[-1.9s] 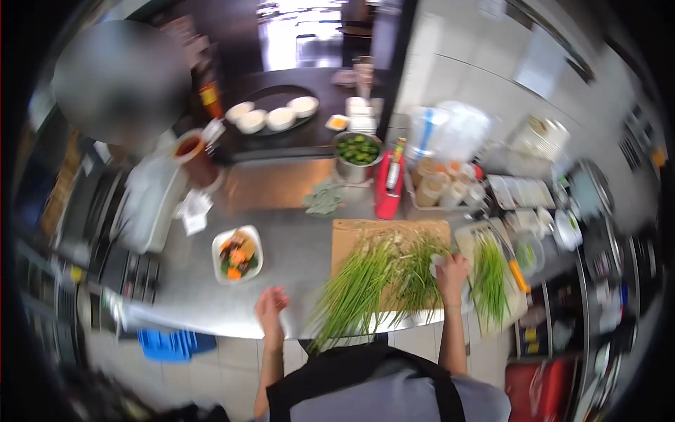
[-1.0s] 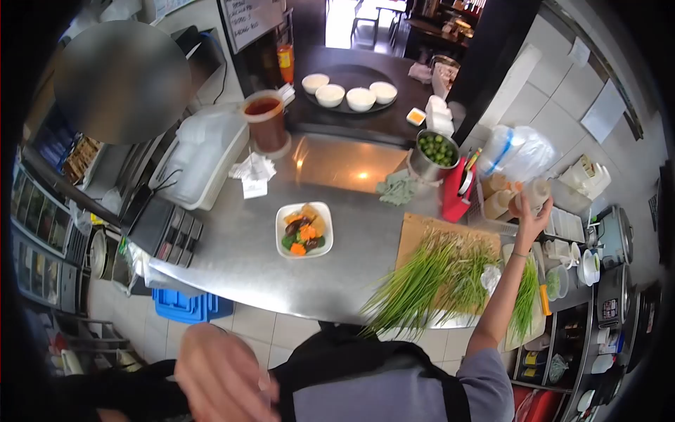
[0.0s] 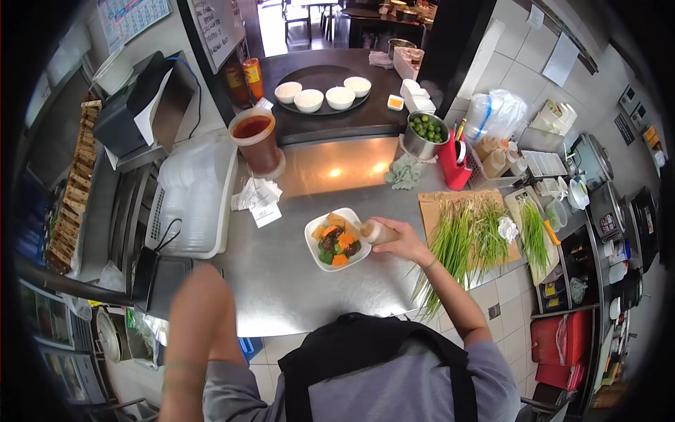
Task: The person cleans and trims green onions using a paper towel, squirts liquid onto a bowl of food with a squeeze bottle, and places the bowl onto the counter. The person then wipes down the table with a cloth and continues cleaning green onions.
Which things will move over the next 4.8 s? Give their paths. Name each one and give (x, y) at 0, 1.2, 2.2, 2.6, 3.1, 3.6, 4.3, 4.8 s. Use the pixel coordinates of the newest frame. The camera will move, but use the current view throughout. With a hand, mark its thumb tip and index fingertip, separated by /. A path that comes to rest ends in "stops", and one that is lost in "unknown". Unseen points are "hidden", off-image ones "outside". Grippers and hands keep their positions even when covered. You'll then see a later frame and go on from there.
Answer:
translucent squeeze bottle: (380, 232) (505, 162) stops
green cloth: (404, 172) (404, 172) (404, 172) (404, 172) (380, 197) (384, 205) (392, 218) (415, 201)
left hand: outside (353, 186)/(354, 186) (362, 202)/(367, 200) (351, 217)/(355, 216) (346, 203)/(347, 201) (333, 202)/(332, 200) (316, 209)/(314, 209) (318, 206)/(316, 205)
right hand: (378, 248)/(372, 220) (474, 154)/(485, 151) (399, 185)/(395, 178) (390, 171)/(390, 168) (357, 186)/(355, 183) (376, 202)/(372, 206) (407, 210)/(403, 209) (417, 175)/(420, 180)

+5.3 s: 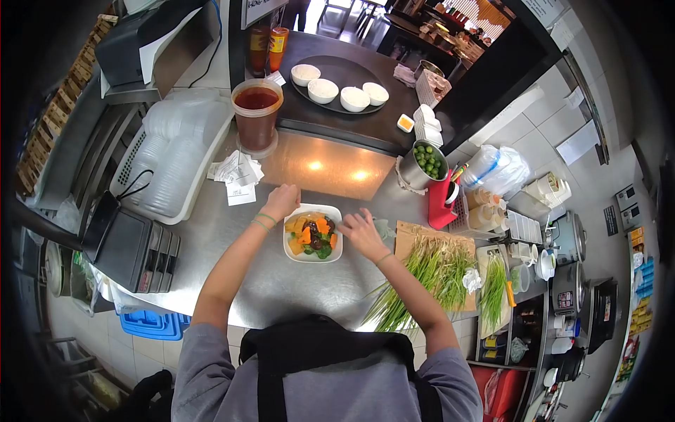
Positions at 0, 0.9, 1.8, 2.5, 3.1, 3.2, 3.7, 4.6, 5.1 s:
white square bowl of tofu and vegetables: (313, 234) (315, 237) (317, 238) (322, 229) (320, 224) (316, 223) (319, 223) (356, 70) (346, 69)
green cloth: (378, 232) hidden (360, 259) (331, 274) (357, 259) (365, 234) (367, 233) (366, 229) (369, 222)
left hand: (296, 204)/(294, 202) (333, 210)/(328, 202) (307, 209)/(308, 210) (294, 208)/(298, 202) (299, 197)/(305, 191) (307, 190)/(314, 189) (290, 207)/(290, 202) (339, 68)/(339, 74) (340, 68)/(337, 73)
right hand: (349, 230)/(342, 229) (333, 199)/(329, 201) (364, 242)/(361, 234) (345, 251)/(345, 240) (371, 238)/(374, 228) (369, 212)/(368, 204) (386, 228)/(380, 226) (387, 233)/(385, 226) (390, 228)/(382, 222)

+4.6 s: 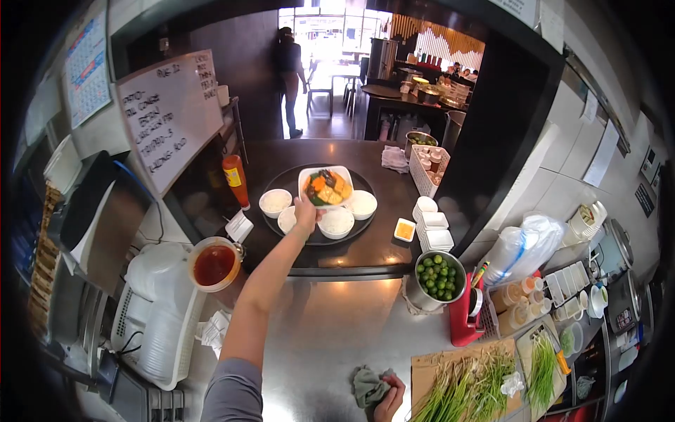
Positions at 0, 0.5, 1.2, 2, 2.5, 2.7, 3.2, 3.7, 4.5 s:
green cloth: (368, 386) (370, 379) (370, 383) (368, 384) (364, 389) (364, 404) outside outside outside
left hand: (304, 192)/(308, 197) (313, 183)/(314, 188) (255, 240)/(233, 241) (260, 238)/(237, 240) (335, 345)/(335, 328) (352, 403)/(358, 393) outside outside outside
right hand: (393, 387)/(392, 376) (395, 384)/(387, 375) (397, 387)/(387, 381) (395, 388)/(385, 381) (377, 392)/(386, 385) (377, 409)/(376, 409) outside outside outside

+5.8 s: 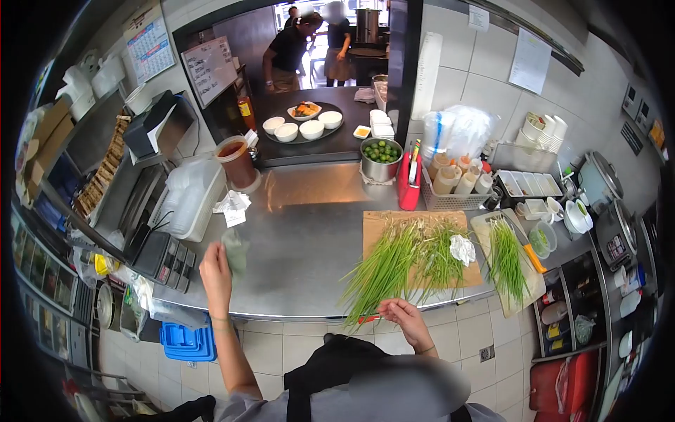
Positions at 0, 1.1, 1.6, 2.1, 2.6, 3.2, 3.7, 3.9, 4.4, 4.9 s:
green cloth: (234, 253) (252, 260) (299, 232) (308, 255) (320, 287) (278, 242) (332, 226) stops
left hand: (222, 246)/(222, 246) (235, 326)/(229, 313) (206, 282)/(205, 274) (230, 292)/(226, 279) (309, 292)/(326, 288) (270, 235)/(283, 225) (360, 253)/(357, 239) (385, 255)/(386, 248) (393, 247)/(392, 246) (388, 242)/(384, 240)
right hand: (393, 303)/(383, 303) (247, 268)/(244, 249) (287, 218)/(290, 222) (237, 307)/(231, 301) (322, 284)/(318, 269) (368, 344)/(354, 327) (466, 244)/(469, 237) (476, 240)/(478, 236) (481, 238)/(482, 234) (473, 234)/(475, 236)

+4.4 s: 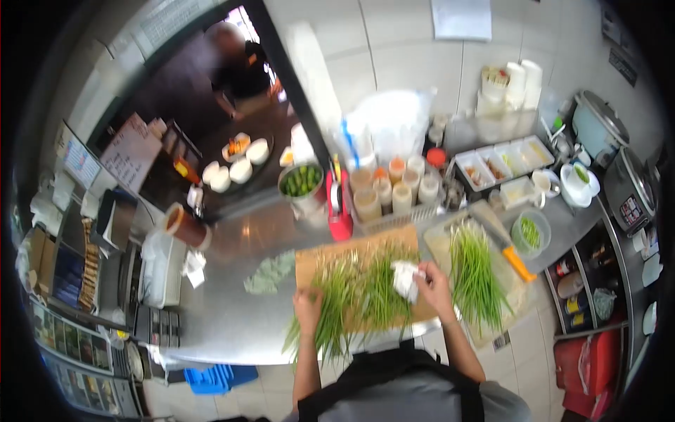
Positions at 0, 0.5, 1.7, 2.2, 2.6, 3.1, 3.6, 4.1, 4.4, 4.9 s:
crumpled white paper towel: (406, 280) (392, 281) (378, 294) (352, 294) (362, 286) (363, 290) (368, 283) (361, 292) (357, 283) (355, 278)
single green onion stalk: hidden hidden (315, 291) (322, 295) (315, 288) (330, 286) (323, 288) (319, 292) (322, 292) (331, 296)
left hand: (319, 294)/(317, 294) (312, 292)/(307, 289) (313, 290)/(314, 288) (317, 289)/(318, 288) (306, 288)/(308, 285) (326, 292)/(329, 290) (315, 291)/(319, 287) (312, 295)/(315, 294) (319, 297)/(319, 295) (329, 296)/(330, 292)
right hand: (416, 277)/(419, 270) (391, 284)/(397, 284) (371, 293)/(366, 289) (336, 289)/(338, 290) (350, 282)/(354, 279) (342, 285)/(340, 281) (336, 281)/(335, 276) (329, 285)/(328, 282) (334, 278)/(334, 277) (341, 271)/(339, 270)

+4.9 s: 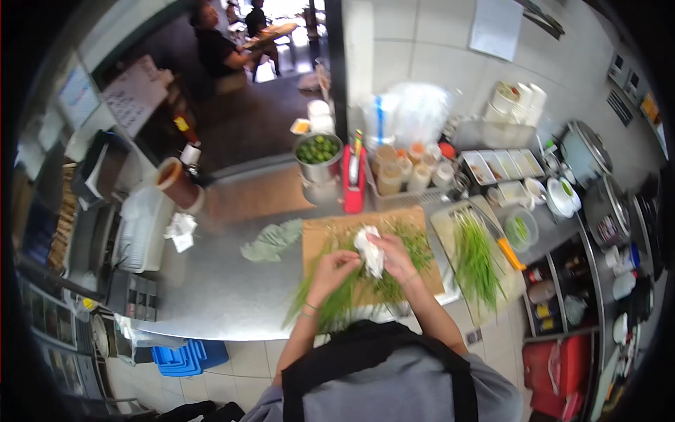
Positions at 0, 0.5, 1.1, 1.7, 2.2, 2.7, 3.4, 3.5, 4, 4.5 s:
crumpled white paper towel: (369, 250) (366, 251) (384, 243) (367, 259) (376, 261) (384, 261) (370, 230) (369, 234) (387, 248) (399, 255)
single green onion stalk: (356, 261) (354, 249) (356, 254) (355, 235) (343, 218) (306, 198) (355, 206) (355, 210) (330, 202) hidden
left hand: (355, 260)/(355, 258) (355, 255)/(356, 252) (352, 261)/(352, 260) (351, 237)/(352, 235) (334, 203)/(335, 202) (292, 185)/(292, 184) (354, 204)/(353, 202) (349, 202)/(350, 199) (310, 188)/(311, 187) (452, 224)/(453, 223)
right hand: (371, 235)/(367, 235) (365, 243)/(361, 241) (388, 232)/(382, 230) (364, 247)/(360, 245) (368, 260)/(374, 253) (380, 264)/(383, 257) (361, 225)/(368, 217) (362, 229)/(368, 222) (382, 246)/(388, 238) (405, 242)/(404, 234)

